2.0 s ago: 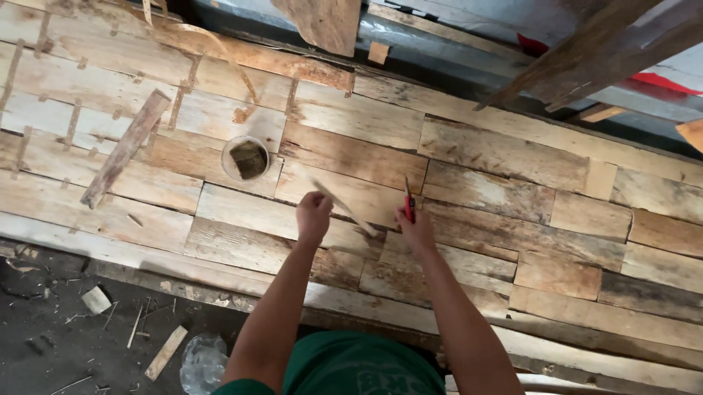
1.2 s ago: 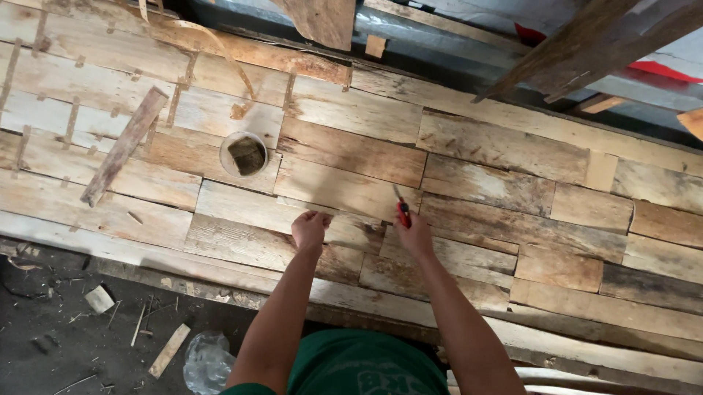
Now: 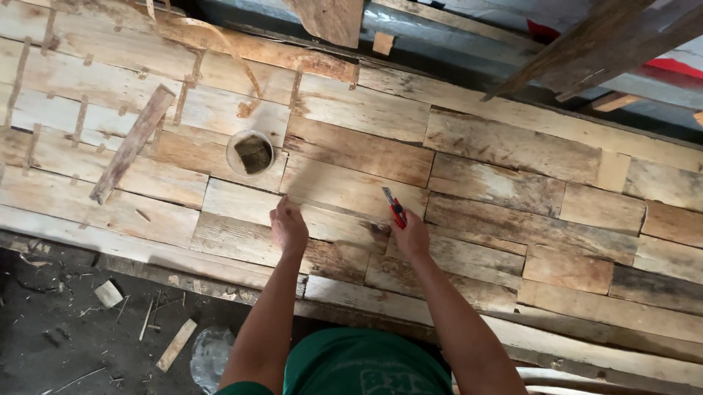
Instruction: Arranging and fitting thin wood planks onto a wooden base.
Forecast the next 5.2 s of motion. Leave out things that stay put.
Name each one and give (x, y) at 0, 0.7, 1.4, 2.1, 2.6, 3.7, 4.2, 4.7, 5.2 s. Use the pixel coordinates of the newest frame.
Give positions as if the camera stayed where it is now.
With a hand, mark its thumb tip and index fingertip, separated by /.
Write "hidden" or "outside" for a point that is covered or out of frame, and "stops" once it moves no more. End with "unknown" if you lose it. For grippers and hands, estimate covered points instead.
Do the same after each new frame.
red utility knife: (395, 208) (397, 209) (350, 215) (344, 170) (312, 167) stops
thin pale wood strip: (335, 211) (333, 207) (324, 190) (325, 190) (323, 198) stops
left hand: (293, 207)/(285, 197) (293, 198)/(289, 199) (292, 174)/(293, 172) (311, 172)/(306, 155) (305, 178)/(305, 161) (305, 178)/(302, 159) stops
right hand: (390, 221)/(401, 215) (391, 220)/(401, 211) (351, 226)/(358, 220) (341, 183)/(347, 181) (319, 186)/(318, 158) (318, 184)/(315, 158) (317, 187)/(312, 156) stops

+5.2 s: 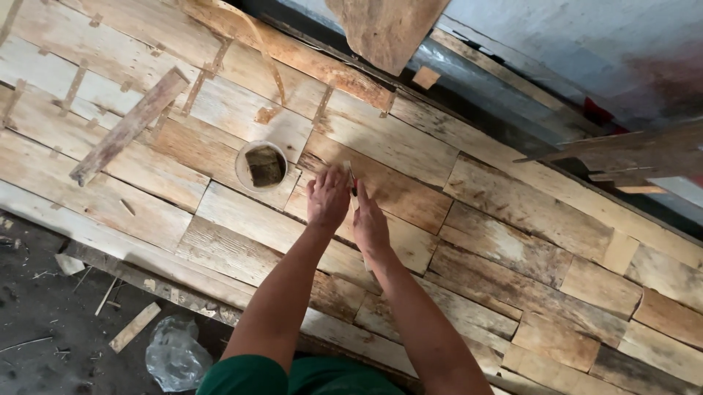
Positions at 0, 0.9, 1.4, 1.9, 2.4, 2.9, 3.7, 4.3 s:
red utility knife: (354, 189) (355, 198) (358, 206) (361, 213) (364, 228) (354, 186) (353, 187) (354, 195)
right hand: (357, 211)/(363, 180) (358, 220)/(364, 190) (363, 226)/(367, 196) (362, 234)/(369, 204) (367, 245)/(373, 217) (357, 206)/(363, 177) (355, 207)/(361, 179) (356, 217)/(362, 187)

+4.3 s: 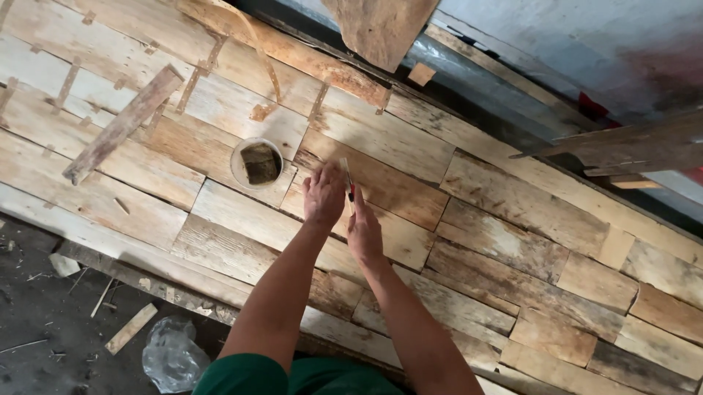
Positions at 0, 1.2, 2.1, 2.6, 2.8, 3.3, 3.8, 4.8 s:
red utility knife: (351, 193) (355, 205) (357, 214) (362, 222) (362, 223) (366, 233) (368, 239) (371, 199)
thin pale wood strip: (351, 213) (351, 201) (352, 196) (355, 195) (355, 195) (358, 196) (358, 192) (358, 169)
left hand: (342, 188)/(342, 173) (340, 174)/(340, 155) (349, 171)/(340, 150) (350, 172)/(344, 148) (350, 172)/(344, 148) (352, 173)/(347, 152) (353, 170)/(348, 147) (358, 185)/(353, 157)
right hand: (353, 215)/(359, 185) (358, 226)/(363, 195) (359, 234)/(367, 204) (362, 241)/(370, 212) (362, 245)/(370, 216) (366, 252)/(374, 224) (371, 261)/(378, 230) (373, 215)/(380, 190)

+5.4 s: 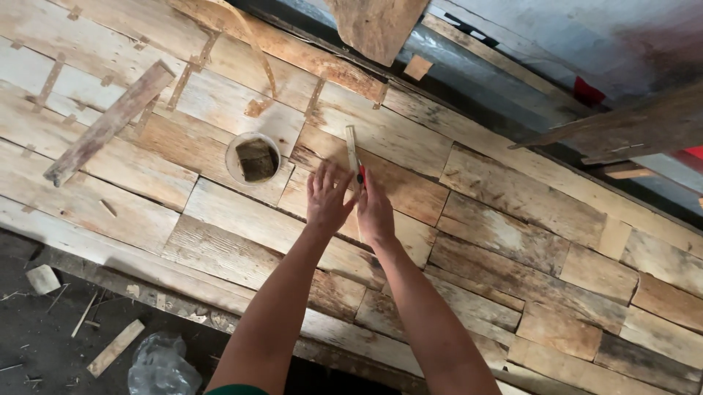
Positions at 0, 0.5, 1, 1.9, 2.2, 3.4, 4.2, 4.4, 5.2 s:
red utility knife: (360, 176) (359, 178) (364, 190) (370, 202) (371, 207) (381, 228) (388, 245) (403, 230) (419, 225)
left hand: (358, 196)/(352, 169) (357, 198)/(350, 170) (358, 193)/(349, 165) (360, 190)/(356, 156) (359, 191)/(355, 155) (355, 194)/(356, 154) (361, 190)/(357, 156) (359, 193)/(350, 155) (358, 191)/(347, 164)
right hand: (362, 189)/(368, 168) (359, 192)/(366, 168) (363, 205)/(368, 178) (365, 220)/(371, 191) (366, 224)/(372, 197) (370, 243)/(377, 214) (373, 256)/(380, 230) (390, 235)/(393, 227) (360, 179)/(365, 179)

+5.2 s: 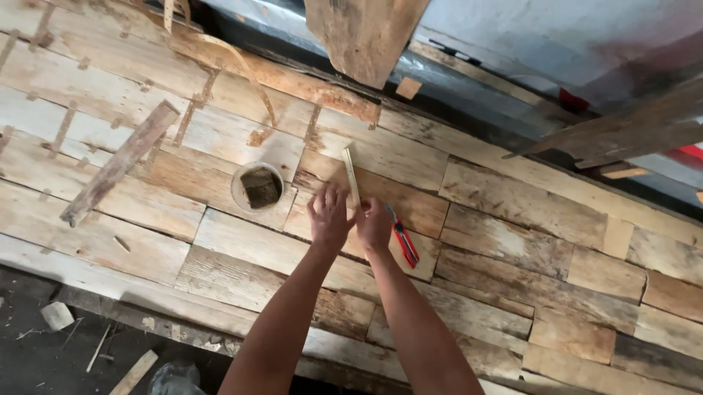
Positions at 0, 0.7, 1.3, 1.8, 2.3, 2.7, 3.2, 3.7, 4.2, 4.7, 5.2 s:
thin pale wood strip: (356, 197) (358, 219) (360, 217) (351, 207) (337, 224) (351, 241) (340, 234) (339, 236) (343, 237) stops
tiny wood sliver: hidden (374, 177) (427, 141) hidden hidden hidden hidden hidden hidden hidden hidden
left hand: (356, 214)/(343, 189) (352, 197)/(356, 199) (353, 202)/(354, 204) (351, 208)/(351, 209) (341, 226)/(340, 226) (330, 237)/(324, 237) (314, 245)/(304, 221) (317, 248)/(314, 220) (315, 243)/(310, 218) stops
right hand: (357, 203)/(362, 202) (368, 198)/(365, 206) (408, 165)/(404, 164) (376, 201)/(378, 194) (372, 244)/(374, 237) (362, 256)/(365, 251) (365, 249)/(363, 245) (386, 250)/(383, 241) (389, 260)/(394, 254) (394, 260)/(398, 253) (398, 257)/(405, 248)

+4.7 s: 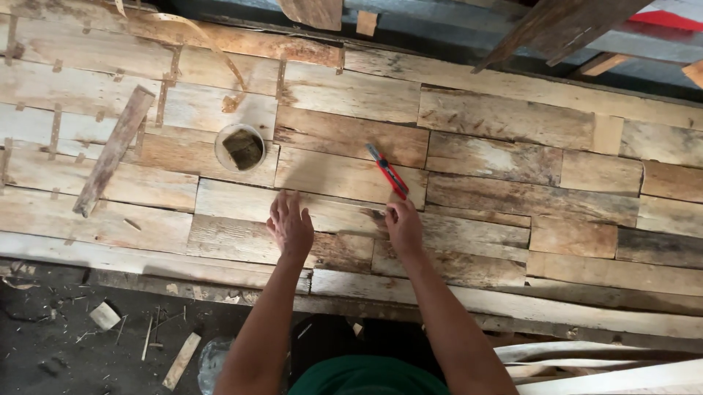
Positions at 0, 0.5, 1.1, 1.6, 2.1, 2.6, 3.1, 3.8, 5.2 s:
thin pale wood strip: (335, 200) (337, 199) (338, 200) (336, 200) (336, 201) (334, 202) (320, 196) (321, 205) (333, 204)
left hand: (306, 211)/(296, 192) (306, 211)/(297, 190) (307, 215)/(299, 191) (311, 217)/(306, 194) (309, 221)/(307, 196) (310, 224)/(308, 199) (307, 226)/(305, 200) (311, 230)/(300, 199) (314, 226)/(300, 195)
right hand: (386, 212)/(389, 205) (390, 209)/(396, 199) (390, 207)/(393, 203) (389, 208)/(392, 204) (389, 209)/(391, 205) (385, 209)/(389, 207) (324, 196)/(329, 194) (320, 200)/(330, 197) (382, 209)/(391, 209)

